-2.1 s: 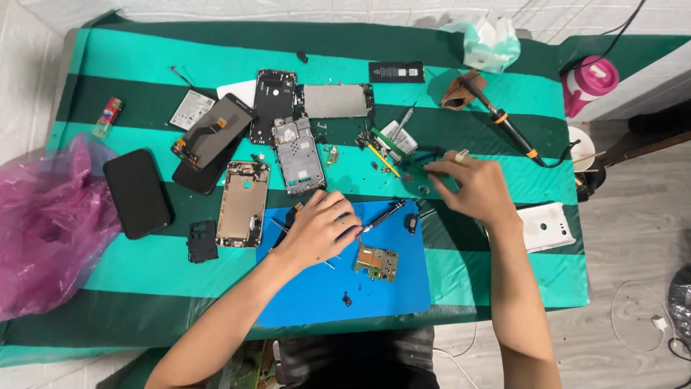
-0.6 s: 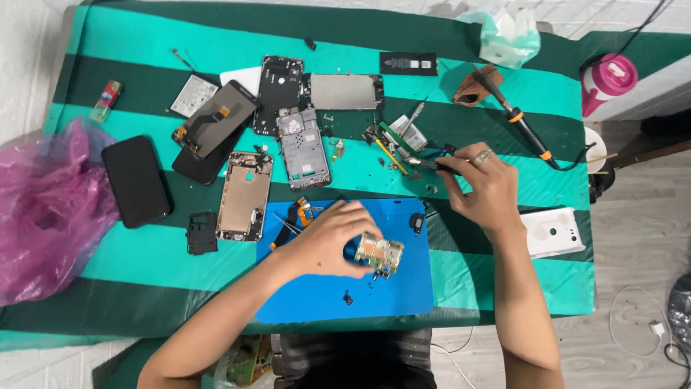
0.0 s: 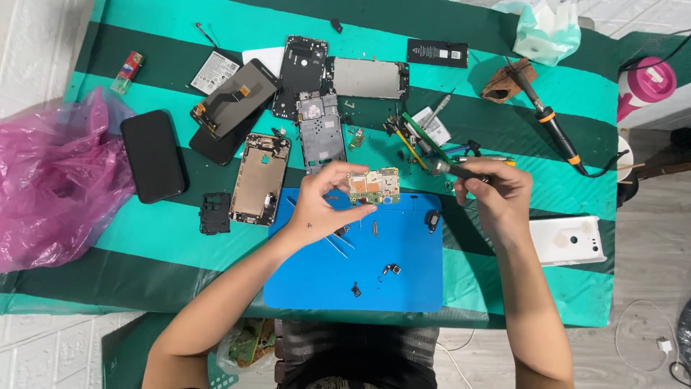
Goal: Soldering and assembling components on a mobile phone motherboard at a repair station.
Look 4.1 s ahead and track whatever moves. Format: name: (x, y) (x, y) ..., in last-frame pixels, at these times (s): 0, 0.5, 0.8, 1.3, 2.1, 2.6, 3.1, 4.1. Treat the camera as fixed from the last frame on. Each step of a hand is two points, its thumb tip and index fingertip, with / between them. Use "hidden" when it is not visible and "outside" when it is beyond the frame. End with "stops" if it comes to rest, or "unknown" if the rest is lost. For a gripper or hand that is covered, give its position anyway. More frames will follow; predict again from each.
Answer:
green phone motherboard: (374, 187) (362, 175) (371, 185) (365, 173) (367, 182) (365, 180) (366, 181) (376, 207)
black-handled precision knife: (459, 171) (451, 183) (447, 182) (445, 176) (446, 174) (447, 175) (437, 185) (419, 221)
left hand: (376, 208)/(370, 168) (367, 196)/(353, 162) (370, 203)/(363, 170) (360, 184)/(360, 157) (355, 179)/(361, 172) (359, 179)/(361, 165) (367, 192)/(360, 167) (378, 212)/(366, 216)
right hand: (464, 181)/(463, 169) (449, 184)/(456, 181) (444, 184)/(452, 182) (445, 175)/(453, 175) (445, 173)/(453, 173) (444, 174)/(453, 174) (429, 189)/(435, 177) (402, 211)/(399, 213)

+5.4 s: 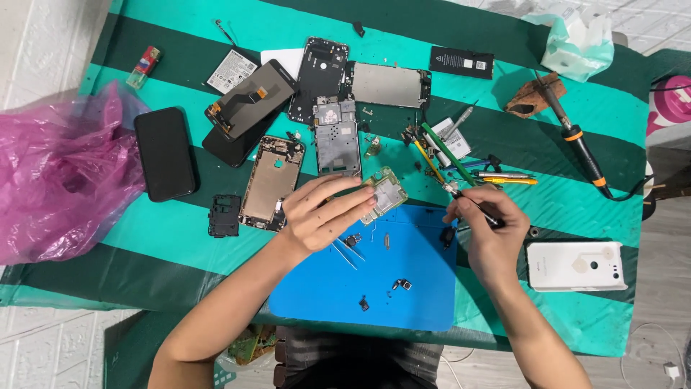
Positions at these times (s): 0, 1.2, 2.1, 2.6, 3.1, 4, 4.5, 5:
green phone motherboard: (381, 196) (361, 184) (452, 183) (453, 183) (447, 187) (452, 186) (475, 174) (468, 180)
black-handled precision knife: (473, 206) (435, 223) (419, 225) stops
grey phone midframe: (337, 139) (337, 139) (337, 139) (337, 139) (338, 131) (378, 153) (390, 164) (397, 193)
left hand: (361, 204)/(374, 204) (358, 186)/(359, 184) (349, 171)/(370, 175) (336, 147)/(322, 132) (348, 169)/(310, 106) (403, 195)/(378, 157) (407, 204)/(386, 165) (411, 220)/(400, 179)
right hand: (460, 200)/(463, 195) (425, 222)/(423, 215) (460, 184)/(463, 183) (450, 191)/(462, 175) (443, 197)/(456, 185) (449, 196)/(460, 170) (481, 187)/(492, 176) (474, 188)/(483, 174)

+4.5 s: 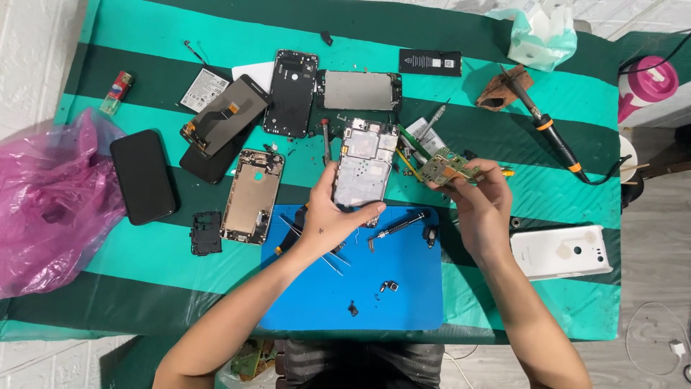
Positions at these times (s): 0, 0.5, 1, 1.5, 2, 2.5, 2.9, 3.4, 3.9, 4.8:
green phone motherboard: (449, 170) (442, 176) (442, 179) (451, 174) (439, 174) (385, 198) (357, 183) (358, 182) (372, 198) (378, 211)
grey phone midframe: (364, 168) (374, 195) (376, 196) (337, 150) (353, 155) stops
small camera module with flex connector: (390, 285) (390, 285) (390, 285) (390, 285) (390, 285) (390, 285) (390, 285) (402, 284) (424, 236) (409, 213)
left hand: (384, 205)/(361, 169) (390, 220)/(376, 181) (375, 214)/(355, 155) (349, 178)/(300, 121) (347, 174)/(324, 135) (395, 230)/(385, 184) (358, 189)/(362, 179) (359, 194)/(361, 177) (376, 211)/(380, 190) (383, 211)/(390, 197)
right hand: (456, 182)/(465, 170) (448, 184)/(455, 169) (447, 184)/(454, 170) (459, 182)/(464, 169) (441, 186)/(454, 172) (386, 235)/(399, 200) (391, 284)/(392, 271) (401, 290)/(400, 284) (421, 233)/(426, 225) (405, 214)/(413, 208)

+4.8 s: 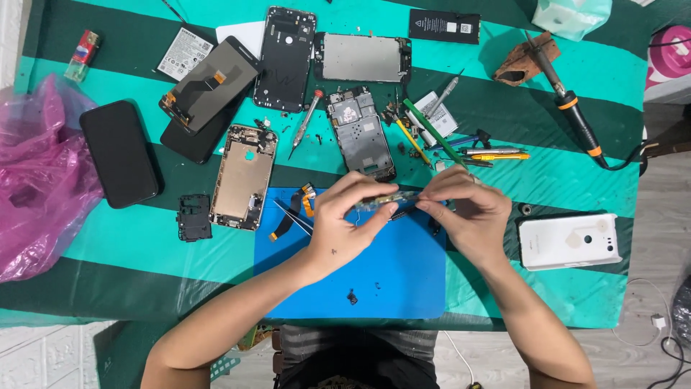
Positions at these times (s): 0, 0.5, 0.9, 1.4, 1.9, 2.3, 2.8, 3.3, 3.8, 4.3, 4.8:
green phone motherboard: (387, 200) (381, 208) (385, 219) (387, 216) (389, 227) (390, 218) (388, 218) (388, 219) (387, 221) (386, 224) (403, 246)
small camera module with flex connector: (419, 201) (411, 217) (408, 219) (412, 226) (409, 234) (408, 230) (410, 223) (410, 224) (409, 228) (413, 206) (422, 203)
left hand: (391, 200)/(400, 186) (388, 208)/(406, 204) (396, 224)/(408, 231) (407, 224)/(407, 210) (413, 237)/(415, 223) (410, 233)/(412, 223) (402, 225)/(413, 224) (404, 227)/(412, 224) (407, 228)/(411, 222) (401, 212)/(407, 210) (414, 243)/(415, 240)
right hand: (415, 203)/(425, 197) (420, 233)/(414, 238) (416, 246)/(407, 253) (429, 228)/(413, 234) (420, 231)/(410, 244) (416, 230)/(405, 235) (423, 231)/(402, 232) (423, 231)/(402, 232) (415, 228)/(411, 231) (412, 219)/(417, 198) (416, 211)/(423, 198)

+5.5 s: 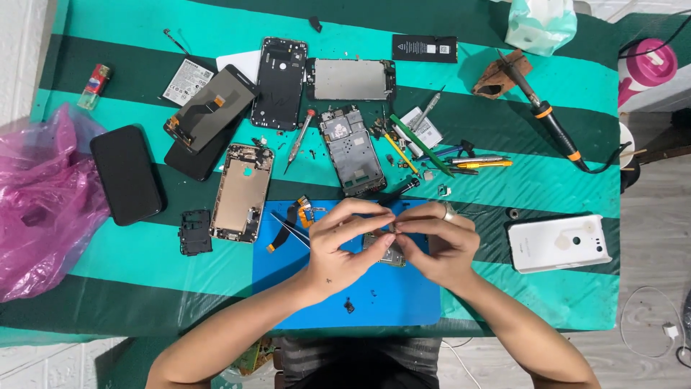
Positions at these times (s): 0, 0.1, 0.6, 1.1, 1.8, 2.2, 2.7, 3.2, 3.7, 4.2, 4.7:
small camera module with flex connector: (393, 226) (394, 227) (402, 234) (405, 241) (400, 233) (397, 231) stops
left hand: (392, 230)/(395, 217) (392, 231)/(396, 217) (389, 230)/(403, 224) (397, 238)/(409, 235) (393, 231)/(400, 227) (390, 227)/(402, 226) (389, 228)/(398, 229) (386, 229)/(397, 234) (398, 233)/(400, 226) stops
right hand: (393, 230)/(396, 227) (395, 231)/(397, 223) (396, 237)/(399, 230) (398, 241)/(406, 241) (399, 233)/(396, 229) (399, 230)/(393, 228) (396, 238)/(392, 226) (396, 239)/(394, 228) (397, 235)/(389, 231) (396, 238)/(387, 230) (397, 226)/(399, 225)

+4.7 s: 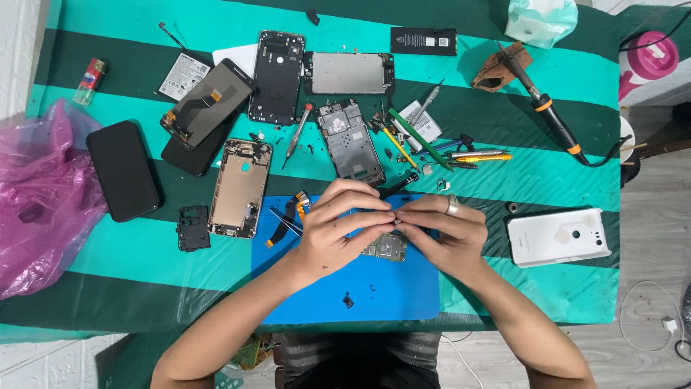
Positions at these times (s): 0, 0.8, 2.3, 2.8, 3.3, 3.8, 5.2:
left hand: (392, 219)/(395, 218) (385, 224)/(396, 232) (390, 222)/(396, 224) (389, 224)/(393, 228) (389, 223)/(395, 227) (391, 225)/(396, 230) (391, 227)/(397, 235)
right hand: (396, 220)/(398, 218) (396, 222)/(396, 232) (408, 220)/(401, 232) (402, 221)/(390, 239) (395, 223)/(398, 237) stops

